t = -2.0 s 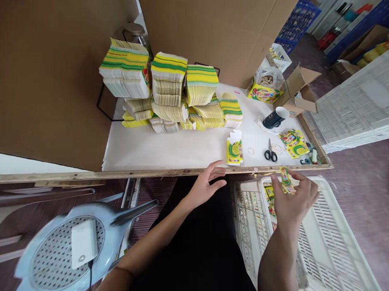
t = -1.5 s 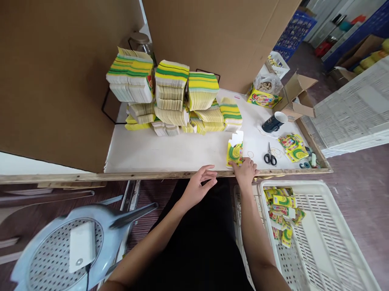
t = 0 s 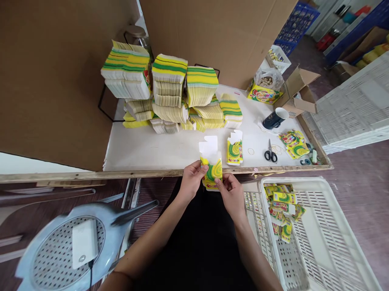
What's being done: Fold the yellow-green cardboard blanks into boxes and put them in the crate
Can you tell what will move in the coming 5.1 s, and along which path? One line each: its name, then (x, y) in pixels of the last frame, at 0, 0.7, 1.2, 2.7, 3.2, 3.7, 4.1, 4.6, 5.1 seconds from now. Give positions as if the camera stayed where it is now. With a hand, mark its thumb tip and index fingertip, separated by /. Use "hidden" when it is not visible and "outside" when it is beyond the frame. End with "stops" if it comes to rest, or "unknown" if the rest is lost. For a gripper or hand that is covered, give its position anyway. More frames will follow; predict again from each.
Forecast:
yellow-green cardboard box: (211, 169) (222, 183) (225, 186) hidden hidden hidden hidden hidden hidden
yellow-green cardboard box: (235, 150) (235, 150) (235, 150) (235, 150) (233, 151) (223, 166) (220, 168) (227, 185) (231, 191)
left hand: (211, 165)/(212, 163) (220, 179)/(220, 163) (224, 186)/(222, 162) (226, 181)/(222, 166) (217, 169)/(216, 158) (217, 173)/(223, 164) (218, 172)/(207, 156) (224, 185)/(220, 174) (226, 185)/(225, 170)
right hand: (217, 178)/(218, 180) (231, 177)/(228, 171) (235, 173)/(235, 162) (237, 158)/(247, 157) (237, 162)/(238, 161) (224, 176)/(223, 172) (223, 176)/(225, 176) (231, 178)/(230, 166) (240, 175)/(232, 172)

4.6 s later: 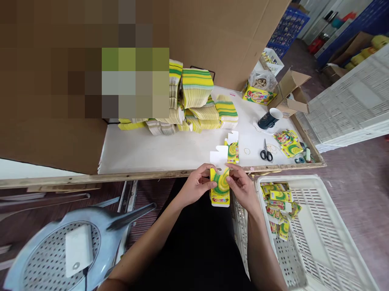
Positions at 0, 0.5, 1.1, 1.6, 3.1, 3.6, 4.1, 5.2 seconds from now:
yellow-green cardboard box: (220, 182) (224, 187) (221, 186) (226, 187) hidden hidden hidden hidden
yellow-green cardboard box: (232, 149) (232, 149) (232, 149) (232, 149) (216, 166) (213, 174) (212, 172) (220, 188)
left hand: (221, 185)/(217, 174) (223, 185)/(222, 170) (221, 184)/(221, 168) (226, 186)/(223, 168) (211, 170)/(217, 161) (205, 174)/(218, 168) (211, 171)/(218, 168) (221, 189)/(216, 174)
right hand: (228, 178)/(226, 166) (236, 174)/(229, 172) (221, 181)/(226, 169) (231, 177)/(232, 171) (225, 174)/(227, 172) (217, 181)/(215, 182) (216, 179)/(215, 177) (230, 174)/(228, 176)

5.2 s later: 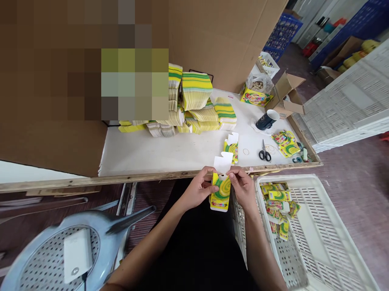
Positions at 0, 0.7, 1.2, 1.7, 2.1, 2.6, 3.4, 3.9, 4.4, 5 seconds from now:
yellow-green cardboard box: (221, 188) (219, 185) (235, 185) hidden hidden hidden hidden hidden hidden hidden
small bundle of yellow-green blanks: (231, 149) (231, 149) (231, 149) (231, 149) (231, 149) (221, 151) (202, 164) (198, 163) (216, 204) (209, 189)
thin rubber band: hidden hidden hidden hidden hidden hidden hidden (221, 172) (239, 164) (260, 156)
left hand: (222, 188)/(216, 174) (220, 181)/(220, 168) (228, 189)/(227, 168) (222, 183)/(220, 169) (217, 179)/(215, 168) (215, 178)/(214, 169) (210, 166)/(209, 160) (203, 164)/(200, 159) (220, 196)/(225, 181) (214, 184)/(214, 174)
right hand: (230, 174)/(227, 176) (223, 177)/(225, 169) (242, 175)/(242, 170) (240, 164)/(244, 164) (229, 159)/(237, 159) (232, 160)/(232, 159) (220, 168)/(225, 162) (224, 172)/(222, 177) (237, 161)/(238, 166) (261, 145)/(262, 148)

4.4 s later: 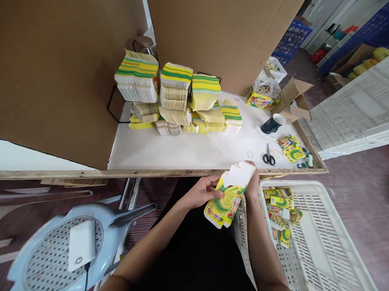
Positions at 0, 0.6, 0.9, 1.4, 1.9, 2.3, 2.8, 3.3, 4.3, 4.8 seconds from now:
small bundle of yellow-green blanks: (228, 197) (217, 186) (221, 170) (236, 151) stops
yellow-green cardboard box: hidden hidden hidden hidden (243, 150) (220, 170) (220, 172) (221, 171) (227, 187) (225, 182)
thin rubber band: (245, 165) (266, 158) (277, 154) hidden hidden hidden hidden hidden hidden hidden
left hand: (225, 195)/(230, 181) (219, 183)/(218, 174) (223, 170)/(220, 163) (218, 169)/(215, 162) (217, 166)/(215, 161) (218, 168)/(225, 161) (221, 173)/(225, 163) (220, 171)/(222, 168) (229, 190)/(222, 177) (225, 181)/(224, 167)
right hand: (242, 163)/(243, 168) (266, 148)/(267, 151) (225, 173)/(225, 167) (239, 149)/(240, 156) (248, 153)/(246, 156) (224, 169)/(224, 167) (221, 174)/(222, 168) (224, 174)/(224, 173) (236, 175)/(235, 175) (240, 172)/(233, 168)

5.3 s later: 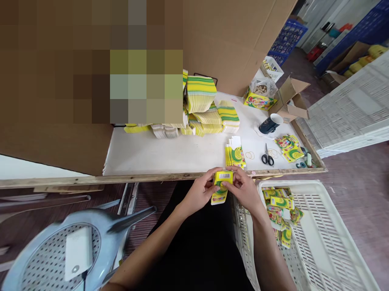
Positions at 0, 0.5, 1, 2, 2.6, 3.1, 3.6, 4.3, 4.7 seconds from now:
yellow-green cardboard box: (237, 154) (237, 154) (237, 154) (215, 174) (219, 173) (223, 193) (221, 192) (221, 191) (269, 189)
left hand: (222, 187)/(223, 170) (225, 186)/(223, 169) (232, 188)/(230, 172) (213, 177)/(224, 169) (218, 176)/(209, 163) (224, 191)/(220, 176) (222, 186)/(222, 172) (224, 187)/(221, 172) (228, 187)/(224, 168)
right hand: (224, 181)/(225, 169) (226, 176)/(225, 167) (269, 172)/(272, 170) (222, 178)/(221, 174) (222, 180)/(225, 178) (233, 178)/(228, 181) (237, 178)/(227, 174) (226, 180)/(225, 171) (268, 181)/(269, 176)

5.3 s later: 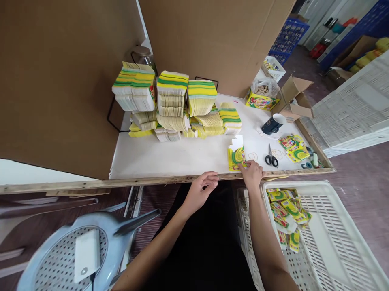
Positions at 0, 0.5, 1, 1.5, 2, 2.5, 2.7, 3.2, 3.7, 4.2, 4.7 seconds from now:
yellow-green cardboard box: (238, 154) (221, 177) (217, 176) (222, 174) (227, 186) (228, 192) (225, 191) (224, 188) (254, 192) hidden hidden
yellow-green cardboard box: hidden (237, 156) (237, 156) (237, 156) (237, 156) (237, 156) (237, 156) (237, 156) (237, 156) (237, 156) (230, 160)
left hand: (219, 182)/(219, 175) (216, 174)/(223, 166) (219, 181)/(224, 171) (222, 182)/(211, 165) (225, 190)/(222, 171) (228, 194)/(224, 170) (225, 190)/(225, 174) (225, 189)/(224, 171) (238, 195)/(233, 170) (228, 189)/(227, 176) (219, 177)/(221, 167)
right hand: (240, 161)/(245, 163) (231, 182)/(231, 179) (225, 186)/(224, 182) (227, 184)/(229, 181) (235, 182)/(237, 169) (237, 180)/(238, 174) (243, 180)/(237, 176) (228, 182)/(228, 170) (262, 184)/(263, 179) (239, 162)/(248, 159) (237, 169)/(239, 166)

